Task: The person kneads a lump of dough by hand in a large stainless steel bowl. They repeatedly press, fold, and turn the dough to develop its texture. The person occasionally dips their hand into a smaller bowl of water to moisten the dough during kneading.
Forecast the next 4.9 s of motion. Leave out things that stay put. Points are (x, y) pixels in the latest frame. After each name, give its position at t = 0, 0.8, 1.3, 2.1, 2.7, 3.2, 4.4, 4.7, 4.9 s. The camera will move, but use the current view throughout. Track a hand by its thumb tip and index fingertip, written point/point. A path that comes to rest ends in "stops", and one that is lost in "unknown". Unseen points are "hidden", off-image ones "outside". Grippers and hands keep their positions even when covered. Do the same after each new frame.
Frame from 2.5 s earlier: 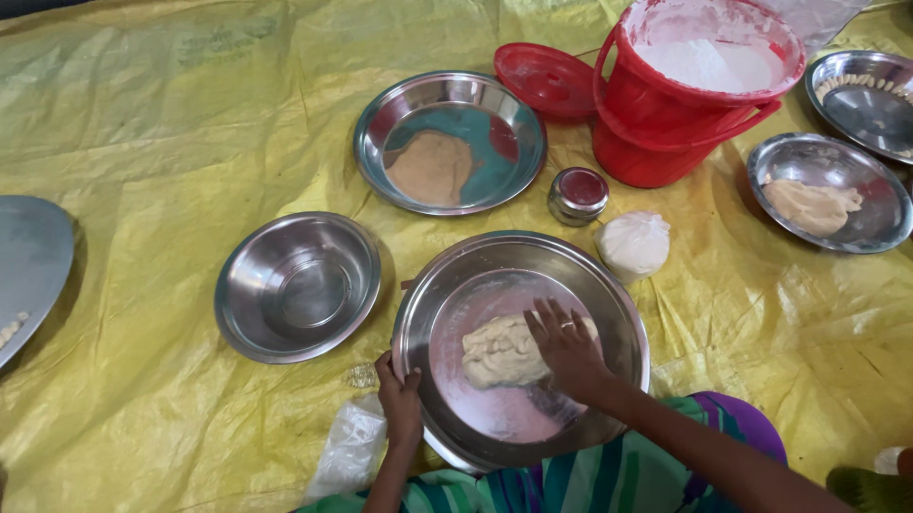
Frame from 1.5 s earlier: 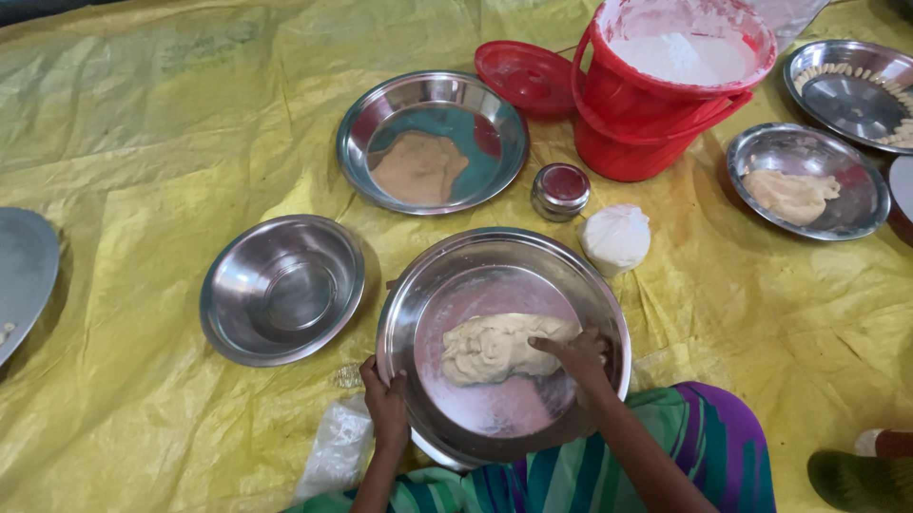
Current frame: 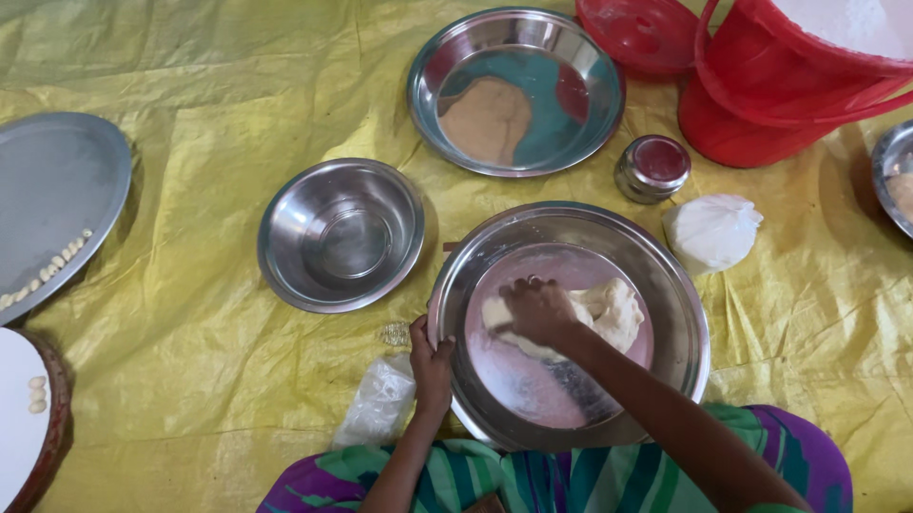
lump of pale dough: (568, 316) (582, 313) (586, 290) (587, 281) (583, 363) (575, 313) (548, 308) (549, 342) (542, 348)
right hand: (490, 339)/(511, 296) (645, 320)/(615, 314) (581, 307)/(614, 261) (506, 259)/(532, 230) (513, 392)/(505, 354) (493, 300)/(506, 279) (549, 305)/(551, 274) (553, 378)/(549, 327) (575, 385)/(596, 323)

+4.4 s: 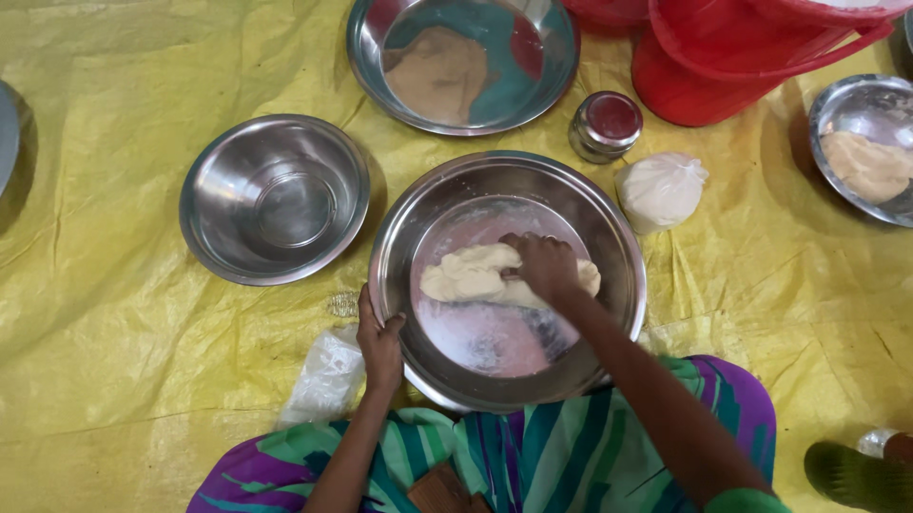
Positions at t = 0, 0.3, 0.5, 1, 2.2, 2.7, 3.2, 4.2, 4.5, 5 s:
lump of pale dough: (502, 276) (502, 309) (495, 314) (491, 299) (472, 281) (466, 274) (584, 268) (508, 259) (503, 295) (510, 291)
small flat wooden board: (445, 492) (445, 492) (445, 492) (445, 492) (445, 492) (445, 492) hidden hidden hidden outside
left hand: (401, 317)/(368, 282) (398, 317)/(366, 282) (397, 321)/(366, 284) (397, 322)/(365, 286) (406, 322)/(380, 282) (405, 319)/(380, 280) (408, 321)/(381, 284) (404, 329)/(373, 295) (405, 318)/(373, 287) outside/(453, 490)
right hand: (503, 274)/(506, 242) (506, 347)/(502, 296) (527, 353)/(548, 290) (539, 327)/(556, 284) (460, 293)/(483, 238) (444, 286)/(472, 217) (560, 288)/(607, 249) (456, 236)/(477, 216) (438, 310)/(443, 268) (652, 321)/(645, 307)

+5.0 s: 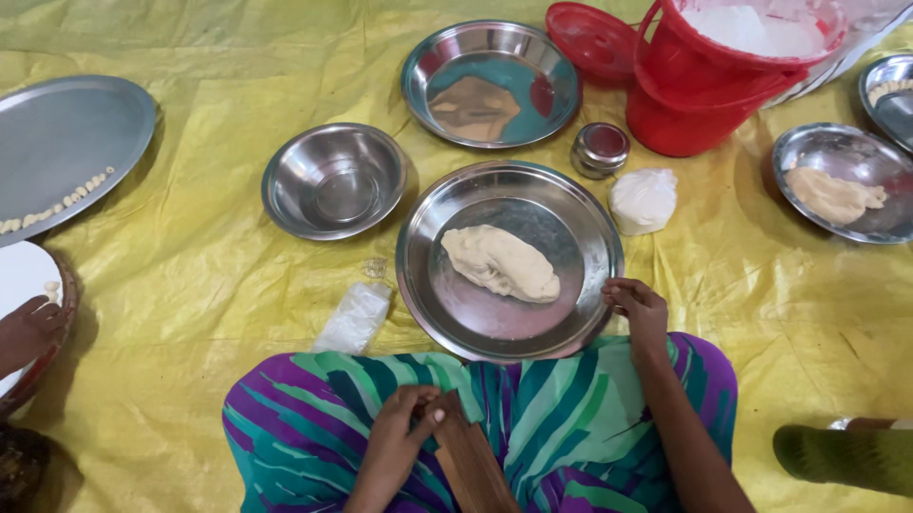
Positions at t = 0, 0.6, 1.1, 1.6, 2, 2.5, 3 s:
small flat wooden board: (468, 459) (481, 372) (650, 274) (649, 289) (650, 295) (653, 303) (655, 303)
left hand: (443, 411)/(435, 390) (405, 373)/(374, 326) (608, 299)/(585, 282) (666, 295)/(636, 284) (676, 313)/(647, 293) (703, 348)/(663, 314) (464, 280)/(431, 247)
right hand: (612, 288)/(608, 278) (607, 300)/(598, 293) (575, 297)/(562, 289) (545, 288)/(539, 284) (545, 288)/(538, 281) (550, 291)/(544, 288) (559, 294)/(552, 290)

